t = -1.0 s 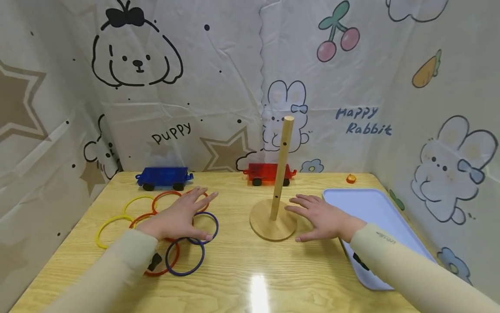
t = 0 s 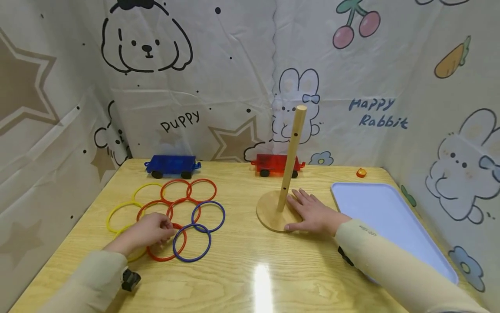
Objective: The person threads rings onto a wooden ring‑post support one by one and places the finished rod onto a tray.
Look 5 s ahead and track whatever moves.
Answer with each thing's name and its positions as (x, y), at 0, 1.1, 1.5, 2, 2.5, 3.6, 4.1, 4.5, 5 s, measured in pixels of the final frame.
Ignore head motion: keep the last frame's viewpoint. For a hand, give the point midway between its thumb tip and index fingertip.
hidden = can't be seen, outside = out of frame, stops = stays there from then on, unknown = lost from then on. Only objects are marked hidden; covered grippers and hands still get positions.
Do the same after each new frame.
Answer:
blue plastic ring: (192, 243) (193, 244) (195, 240) (224, 191) (296, 117) (277, 206) stops
left hand: (176, 231) (181, 237) (183, 233) (208, 186) (270, 121) (264, 200) (240, 188) (200, 197) (199, 208)

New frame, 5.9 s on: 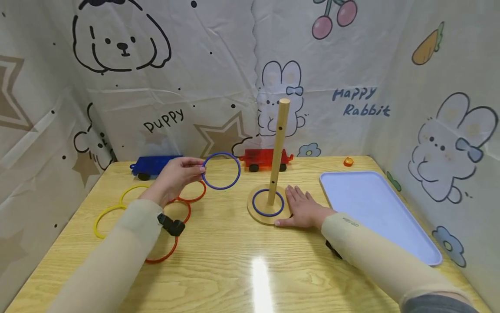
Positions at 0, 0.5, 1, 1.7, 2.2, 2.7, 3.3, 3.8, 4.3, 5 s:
blue plastic ring: (221, 171) (267, 109) (268, 168) (265, 201) (269, 202) stops
red plastic ring: (157, 243) (157, 243) (157, 243) (157, 243) (157, 243) (157, 243) (157, 243) (157, 243) (155, 242) (156, 233)
left hand: (207, 166) (245, 110) (252, 162) (252, 193) (243, 191) (168, 189) (139, 228) (142, 236) (142, 235) (146, 225)

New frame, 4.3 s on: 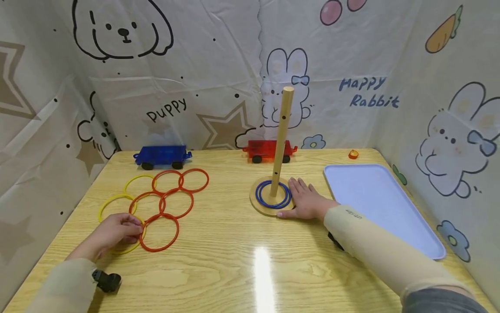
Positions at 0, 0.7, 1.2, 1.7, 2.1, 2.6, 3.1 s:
red plastic ring: (159, 232) (160, 223) (160, 197) (195, 146) (267, 97) (275, 138) (269, 191)
left hand: (145, 225) (150, 215) (147, 188) (181, 136) (245, 93) (259, 131) (256, 181)

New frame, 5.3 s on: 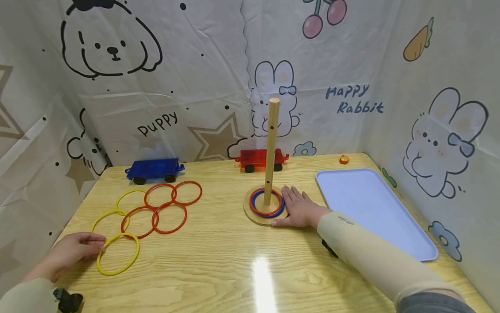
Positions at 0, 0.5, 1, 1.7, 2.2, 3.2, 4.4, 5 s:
yellow plastic ring: (118, 254) (127, 220) (138, 179) (231, 109) (269, 127) (270, 204) stops

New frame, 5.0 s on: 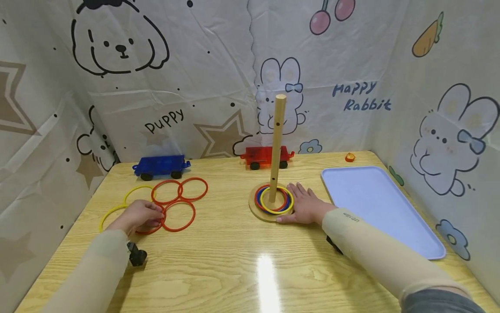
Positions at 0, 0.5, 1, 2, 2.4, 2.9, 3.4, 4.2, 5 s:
red plastic ring: (178, 215) (174, 205) (177, 199) (204, 125) (265, 98) (273, 163) (274, 192) (274, 199) (274, 199)
left hand: (165, 212) (162, 202) (165, 196) (189, 126) (242, 98) (258, 156) (260, 183) (205, 175) (139, 199)

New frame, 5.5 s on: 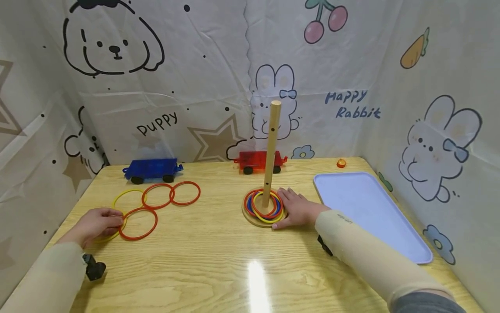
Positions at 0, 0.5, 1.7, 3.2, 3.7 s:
red plastic ring: (138, 223) hidden (154, 201) (279, 128) (268, 181)

